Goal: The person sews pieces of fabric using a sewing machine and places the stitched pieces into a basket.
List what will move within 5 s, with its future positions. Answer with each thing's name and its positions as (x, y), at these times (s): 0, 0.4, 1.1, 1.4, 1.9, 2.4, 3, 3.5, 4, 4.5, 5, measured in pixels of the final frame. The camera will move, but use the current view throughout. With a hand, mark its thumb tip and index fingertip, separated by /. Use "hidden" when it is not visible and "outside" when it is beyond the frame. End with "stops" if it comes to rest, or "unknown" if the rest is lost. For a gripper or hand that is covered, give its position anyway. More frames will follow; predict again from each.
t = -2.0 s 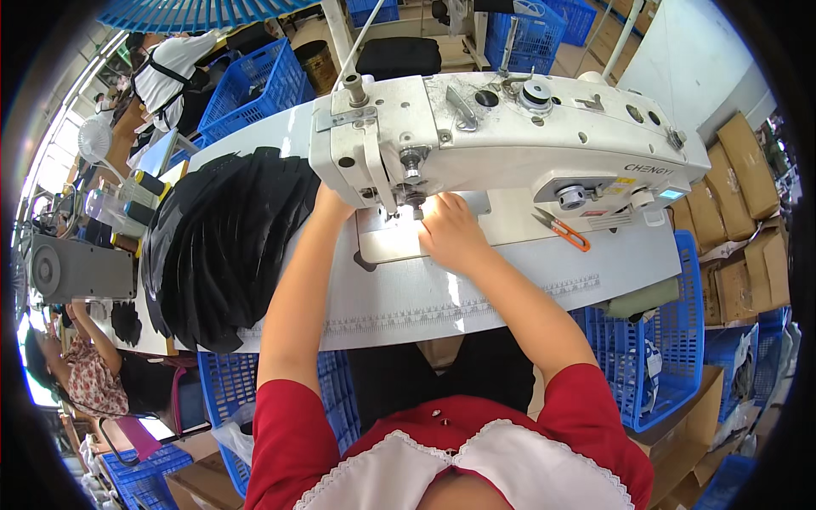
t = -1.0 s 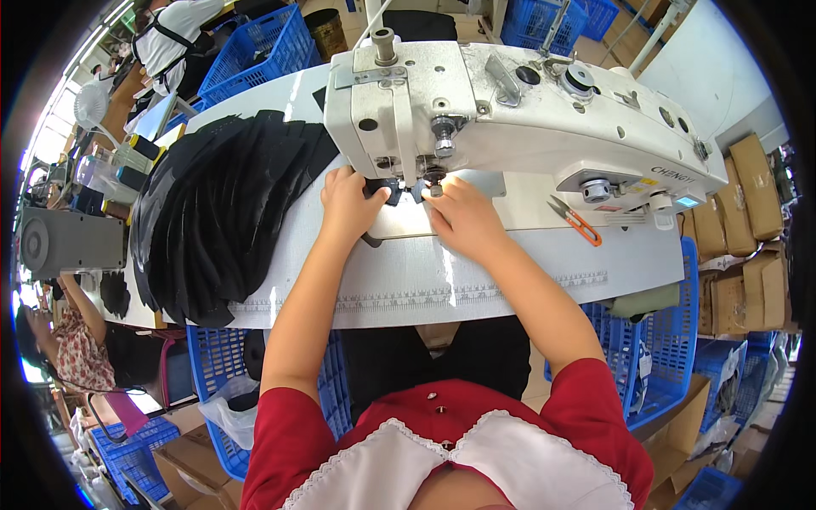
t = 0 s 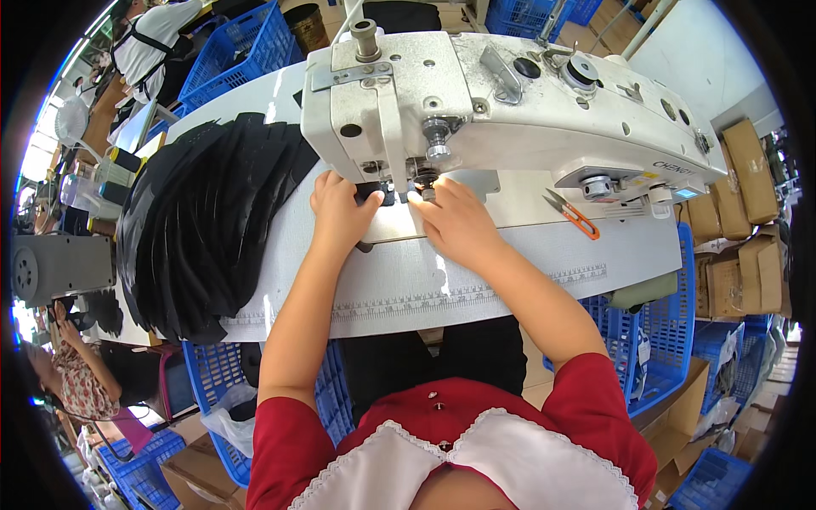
black fabric piece: (379, 193) (376, 191) (368, 185) (365, 184) (366, 184) (370, 183) (389, 13) (389, 17) (332, 177) (334, 159) (336, 159)
left hand: (376, 197)/(364, 189) (376, 198)/(368, 184) (373, 185)/(367, 171) (372, 184)/(366, 170) (376, 184)/(369, 169) (354, 163)/(358, 152) (317, 4)/(322, 3) (321, 35)/(322, 23) (325, 176)/(328, 155) stops
right hand: (429, 219)/(422, 207) (427, 217)/(415, 200) (420, 210)/(414, 194) (418, 209)/(409, 189) (421, 210)/(422, 201) (419, 208)/(420, 199) (445, 181)/(447, 160) (458, 140)/(464, 119) (457, 270)/(448, 242) unknown

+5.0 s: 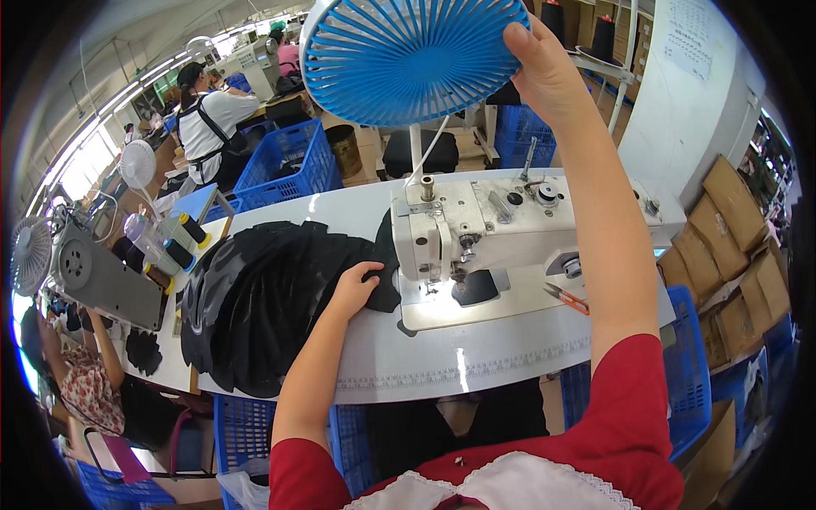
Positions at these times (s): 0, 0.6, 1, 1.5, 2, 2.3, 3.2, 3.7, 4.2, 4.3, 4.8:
black fabric piece: (385, 268) (383, 280) (378, 282) (389, 297) (411, 305) (413, 298) (418, 299) (424, 301) stops
left hand: (378, 279)/(381, 266) (376, 281)/(379, 268) (362, 277)/(374, 266) (361, 297)/(384, 287) (398, 320)/(410, 304) (413, 331)/(422, 313) (414, 330)/(425, 311) (417, 320)/(424, 303) stops
right hand: (517, 27)/outside (500, 335)/(491, 320) (504, 283)/(494, 268) (478, 296)/(468, 284) (473, 311)/(464, 303) (456, 320)/(453, 313) (453, 320)/(444, 310) (452, 311)/(447, 304) (452, 312)/(446, 305) (452, 312)/(446, 304) (454, 310)/(442, 298)

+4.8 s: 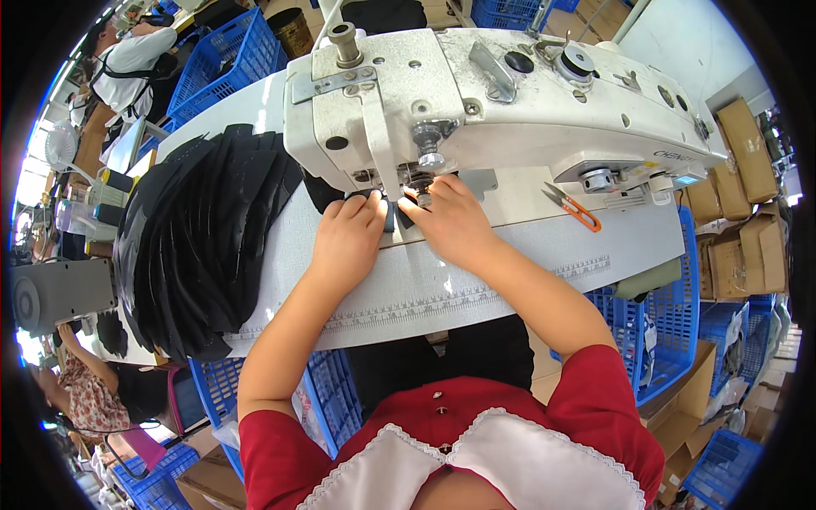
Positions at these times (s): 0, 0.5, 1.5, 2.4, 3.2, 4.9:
black fabric piece: (386, 207) (384, 206) (397, 194) hidden (279, 110) hidden
left hand: (374, 229)/(384, 206) (375, 220)/(380, 212) (363, 205)/(369, 198) (359, 201)/(367, 193) (362, 202)/(364, 197) (328, 300)/(329, 297)
right hand: (422, 216)/(405, 203) (421, 218)/(403, 205) (426, 212)/(412, 202) (425, 210)/(411, 200) (427, 207)/(418, 198) (416, 198)/(416, 191)

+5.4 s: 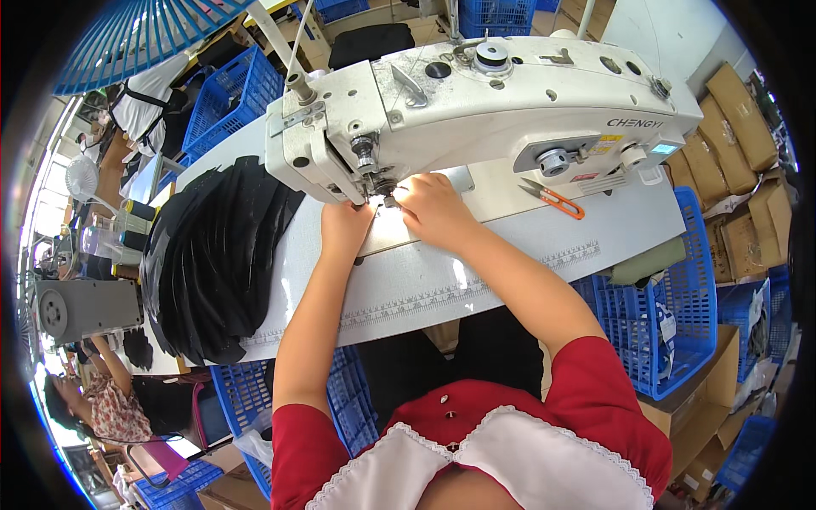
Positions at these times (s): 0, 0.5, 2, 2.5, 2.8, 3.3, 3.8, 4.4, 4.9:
black fabric piece: hidden hidden hidden hidden hidden (158, 244) (155, 297) (230, 104) (394, 65)
left hand: (369, 205)/(366, 198) (370, 197)/(366, 203) (378, 236)/(376, 229) (368, 217)/(367, 217) (343, 195)/(340, 197) (140, 282)/(141, 284) (140, 324)/(136, 323) (197, 119)/(179, 121) (322, 134)/(312, 125)
right hand: (407, 211)/(402, 200) (410, 209)/(400, 199) (377, 246)/(369, 238) (394, 221)/(383, 214) (395, 218)/(380, 210) (402, 217)/(391, 214) (398, 218)/(387, 214) (401, 214)/(401, 211) (406, 202)/(409, 200)

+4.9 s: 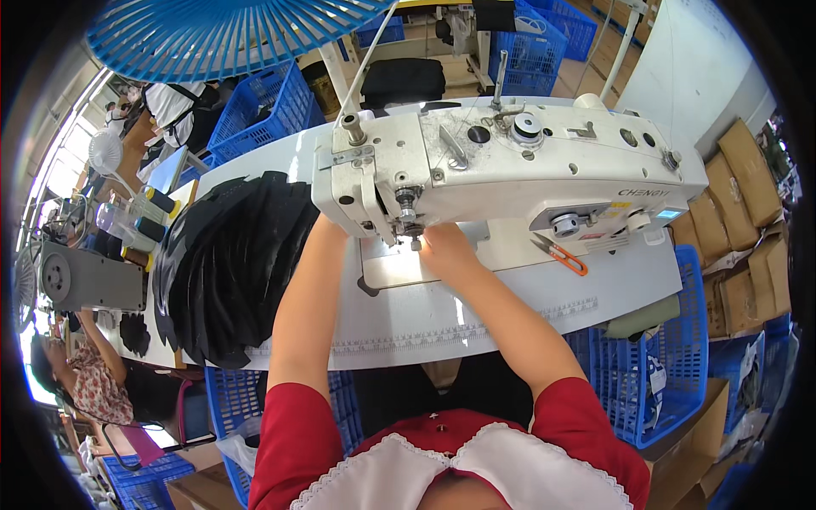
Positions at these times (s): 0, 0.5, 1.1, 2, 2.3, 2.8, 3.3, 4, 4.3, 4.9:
black fabric piece: (427, 107) (406, 169) (382, 250) (379, 246) (380, 247) (382, 249) (378, 246) (383, 240) (379, 237) (372, 243)
left hand: (350, 164)/(340, 153) (366, 206)/(364, 194) (379, 257)/(364, 249) (380, 246)/(374, 234) (381, 247)/(375, 236) (383, 252)/(379, 239) (382, 247)/(378, 233) (380, 239)/(373, 226) stops
right hand: (422, 242)/(425, 240) (428, 240)/(433, 241) (426, 265)/(415, 257) (425, 256)/(427, 253) (426, 258)/(428, 255) (427, 262)/(427, 260) (426, 262)/(428, 260) (424, 251)/(427, 252) stops

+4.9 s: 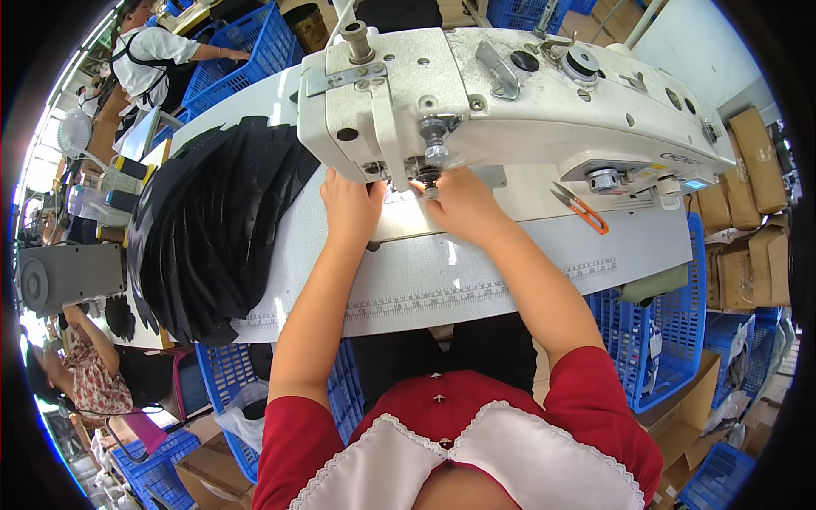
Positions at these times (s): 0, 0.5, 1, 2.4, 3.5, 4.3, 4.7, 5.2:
black fabric piece: (372, 187) (375, 102) (381, 11) (388, 199) (391, 203) stops
left hand: (376, 184)/(370, 167) (360, 146)/(357, 132) outside (379, 233)/(390, 210) (382, 233)/(390, 212) (384, 225)/(391, 205) (382, 222)/(391, 202) (382, 217)/(390, 203)
right hand: (434, 197)/(433, 196) (438, 193)/(435, 187) (447, 136)/(441, 126) (440, 221)/(435, 209) (436, 220)/(427, 206) (435, 212)/(434, 210) (437, 211)/(434, 209) (436, 210)/(430, 204)

